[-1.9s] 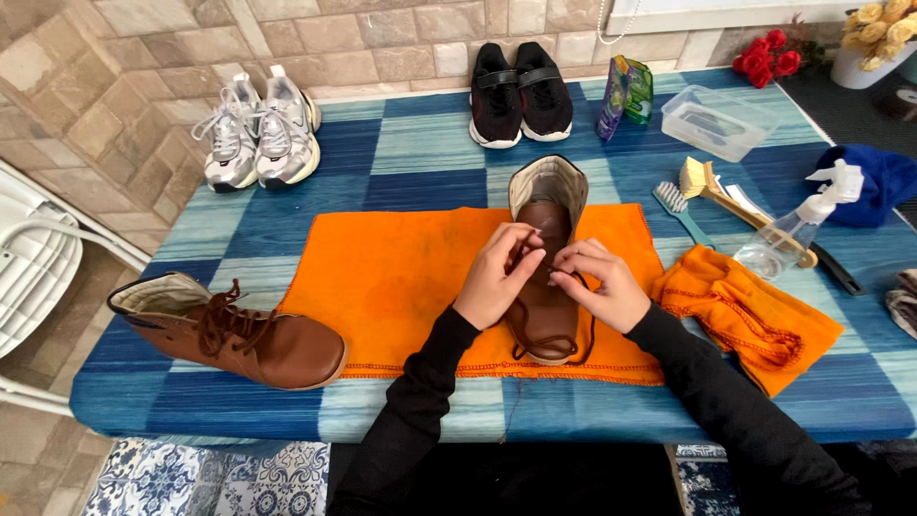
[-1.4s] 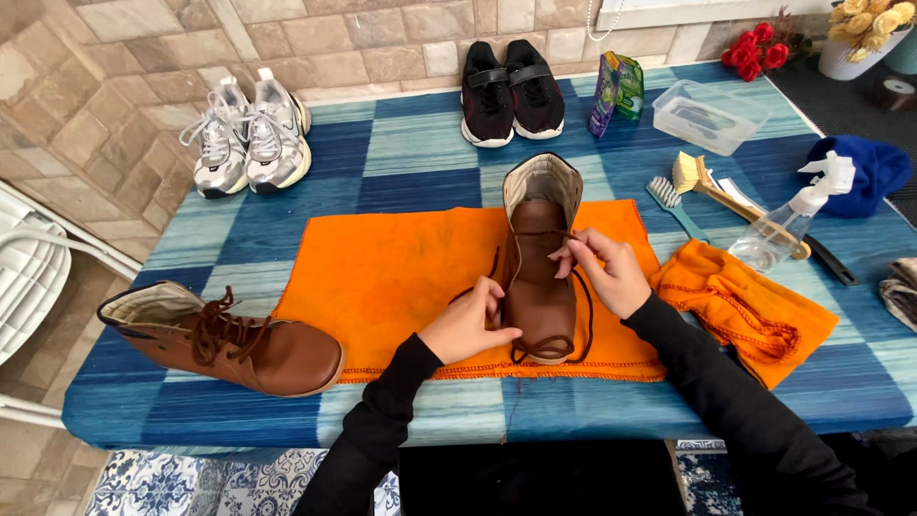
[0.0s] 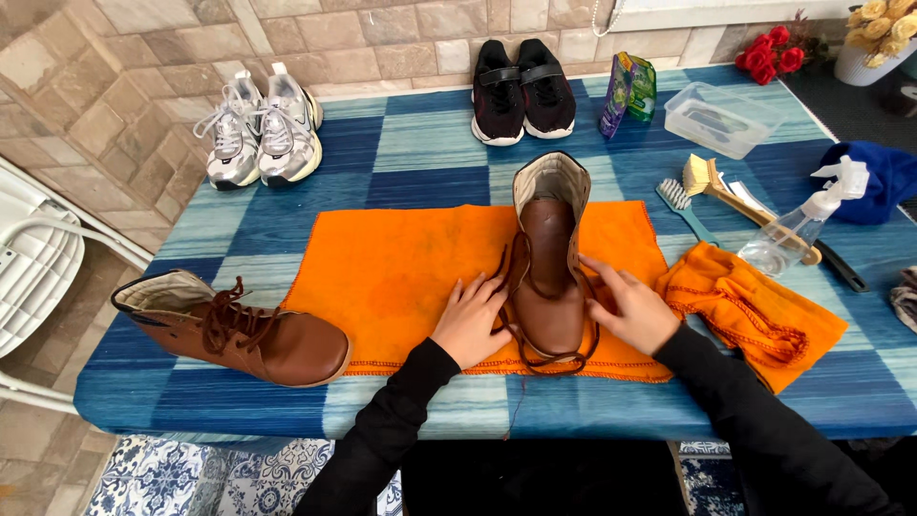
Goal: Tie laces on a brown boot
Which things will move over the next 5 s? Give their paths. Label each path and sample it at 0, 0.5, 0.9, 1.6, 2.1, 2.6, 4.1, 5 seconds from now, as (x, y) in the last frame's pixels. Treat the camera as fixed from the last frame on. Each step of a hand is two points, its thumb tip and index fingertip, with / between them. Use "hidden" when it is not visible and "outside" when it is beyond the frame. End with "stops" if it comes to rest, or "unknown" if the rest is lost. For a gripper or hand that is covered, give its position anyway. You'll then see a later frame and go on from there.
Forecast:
dark brown shoelace: (545, 360) (545, 360) (537, 353) (472, 290) (468, 288) (476, 305) (488, 310) (492, 308)
left hand: (510, 330)/(507, 293) (509, 304)/(504, 278) (519, 314)/(504, 328) (399, 242)/(428, 233) (456, 256)/(462, 266) (467, 339)/(476, 287) (506, 253)/(512, 250) (520, 253)/(520, 239)
right hand: (588, 307)/(582, 255) (579, 285)/(571, 242) (600, 297)/(595, 259) (601, 276)/(583, 246) (508, 236)/(496, 227) (564, 230)/(551, 226) (549, 260)/(547, 257) (533, 263)/(533, 251)

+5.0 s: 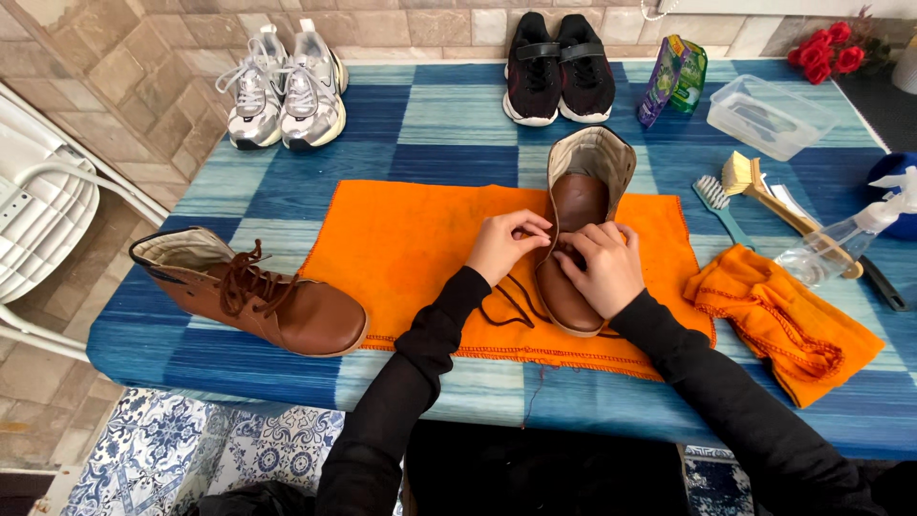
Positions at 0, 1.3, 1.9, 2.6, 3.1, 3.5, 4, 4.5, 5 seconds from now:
dark brown shoelace: (516, 295) (562, 257) (587, 271) (567, 278) (574, 287) (590, 251) (589, 245) (579, 252) (528, 216)
left hand: (550, 241)/(551, 226) (563, 242)/(565, 227) (606, 236)/(609, 257) (536, 310)/(533, 286) (560, 271)/(555, 289) (571, 240)/(570, 221) (590, 248)/(589, 242) (574, 226)/(584, 239) (503, 180)/(501, 207)
right hand: (563, 252)/(564, 241) (589, 245)/(587, 241) (566, 256)/(568, 227) (589, 261)/(588, 241) (578, 264)/(568, 260) (592, 208)/(578, 208) (593, 203)/(581, 198) (600, 223)/(578, 216) (572, 246)/(566, 240)

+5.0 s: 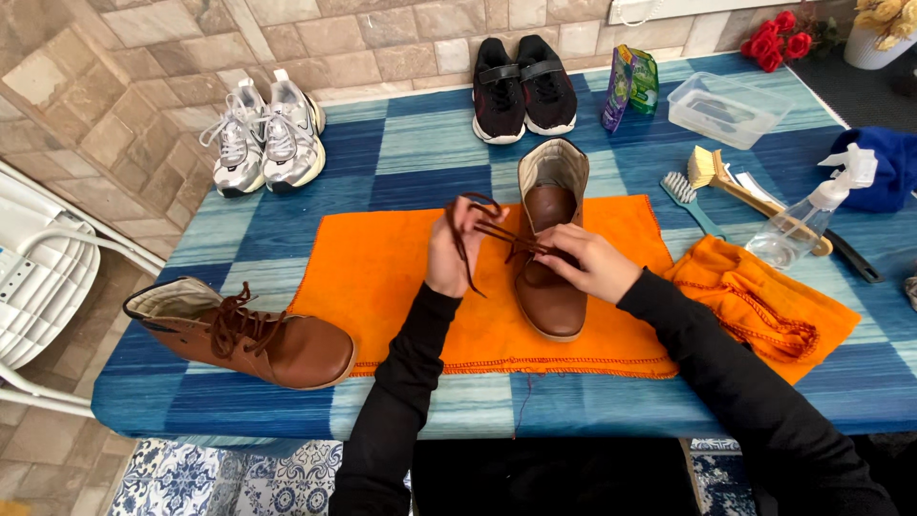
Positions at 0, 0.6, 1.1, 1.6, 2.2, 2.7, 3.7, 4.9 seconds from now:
dark brown shoelace: (494, 234) (491, 250) (538, 277) (527, 265) (509, 256) (511, 262) (404, 254) (414, 270)
left hand: (465, 203)/(467, 229) (462, 209)/(468, 229) (540, 273)/(543, 251) (545, 241)/(547, 257) (528, 236)/(538, 241) (531, 243)/(546, 250) (343, 227)/(347, 222) (326, 280)/(340, 280)
right hand: (541, 257)/(536, 252) (553, 251)/(550, 262) (557, 250)/(547, 266) (549, 256)/(540, 250) (567, 250)/(563, 249) (563, 253)/(561, 258) (452, 265)/(461, 271) (497, 252)/(495, 257)

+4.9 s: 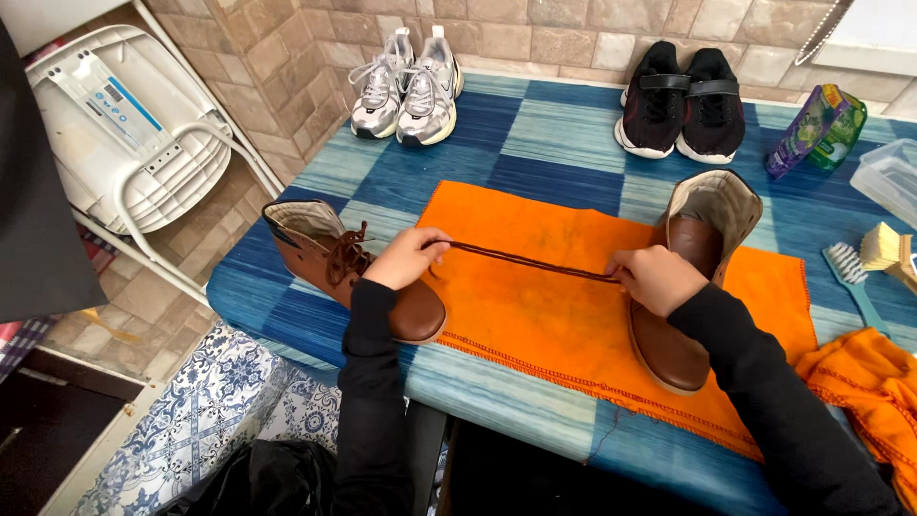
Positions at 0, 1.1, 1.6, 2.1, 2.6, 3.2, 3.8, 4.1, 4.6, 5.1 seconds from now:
dark brown shoelace: (527, 262) (551, 285) (564, 290) (572, 294) (577, 292) (590, 295) (683, 297) (676, 297) (714, 293) (674, 292)
left hand: (442, 246)/(453, 250) (698, 314)/(648, 302) (658, 280)/(648, 299) (699, 324)/(695, 341) (695, 296)/(686, 317) (707, 311)/(711, 314) (632, 237)/(622, 258) (597, 233)/(585, 254) (612, 263)/(601, 268) (787, 339)/(808, 295)
right hand: (618, 272)/(613, 276) (727, 304)/(720, 294) (703, 313)/(725, 291) (706, 315)/(723, 294) (666, 327)/(676, 326) (703, 315)/(686, 299) (799, 284)/(788, 282) (807, 288)/(823, 277) (913, 274)/(868, 274) (791, 311)/(810, 280)

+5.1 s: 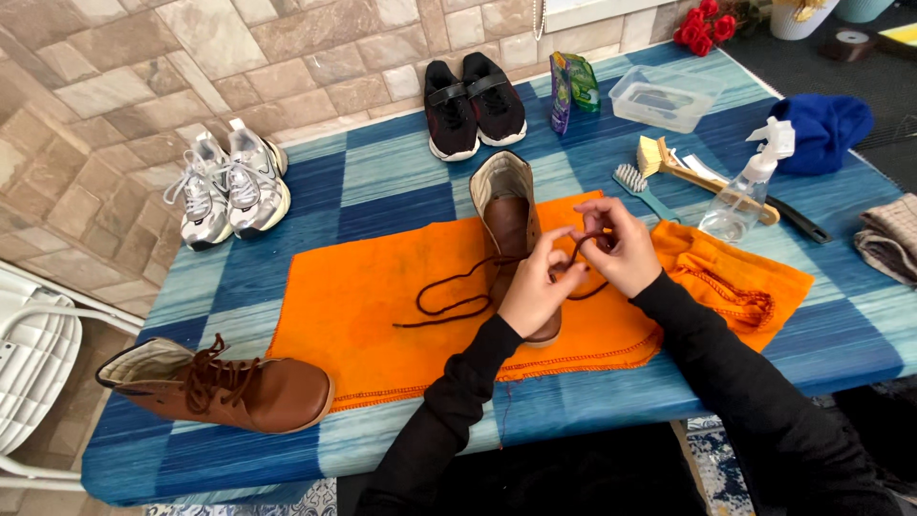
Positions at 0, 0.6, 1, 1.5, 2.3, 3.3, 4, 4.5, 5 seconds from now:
dark brown shoelace: (494, 268) (550, 268) (549, 276) (550, 267) (555, 252) (541, 256) (533, 257) (503, 263) (507, 261)
left hand: (578, 267)/(575, 227) (526, 276)/(523, 286) (531, 251)/(530, 232) (556, 262)/(549, 260) (546, 259)/(546, 249) (526, 249)/(528, 241) (512, 238)/(507, 238) (442, 213)/(444, 215) (491, 240)/(472, 267)
right hand: (584, 240)/(580, 212) (614, 186)/(576, 234) (566, 244)/(565, 241) (558, 253)/(557, 245) (545, 253)/(541, 244) (541, 243)/(543, 232) (528, 251)/(539, 231) stops

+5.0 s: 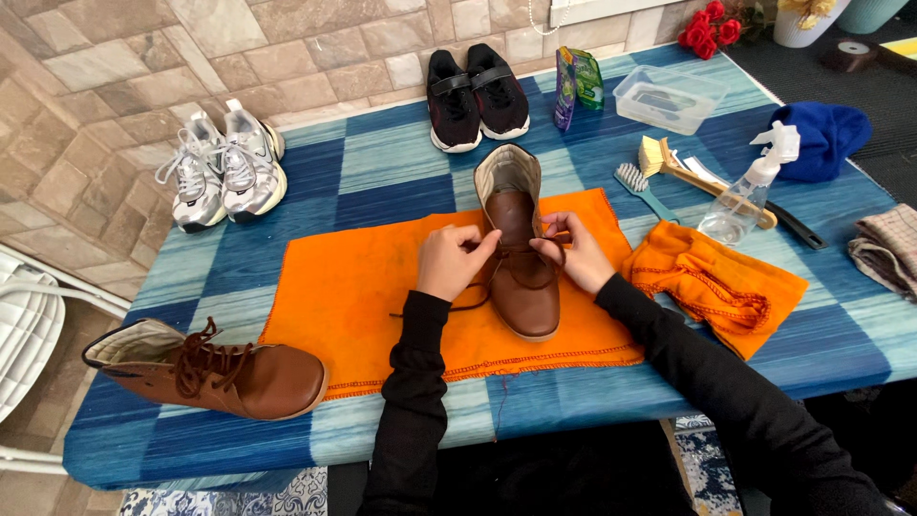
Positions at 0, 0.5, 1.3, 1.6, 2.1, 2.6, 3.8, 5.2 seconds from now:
dark brown shoelace: (510, 255) (507, 254) (501, 253) (501, 251) (496, 254) (500, 254) (486, 287) (452, 268)
left hand: (495, 233)/(474, 259) (493, 220)/(478, 239) (492, 214)/(483, 244) (485, 210)/(488, 237) (467, 210)/(473, 234) (480, 224)/(488, 248) (480, 234)/(476, 256) (397, 208)/(400, 202)
right hand: (532, 243)/(544, 221) (540, 241)/(545, 221) (533, 252)/(532, 232) (534, 252)/(529, 233) (533, 260)/(528, 234) (530, 256)/(529, 234) (540, 275)/(567, 285) (505, 263)/(495, 260)

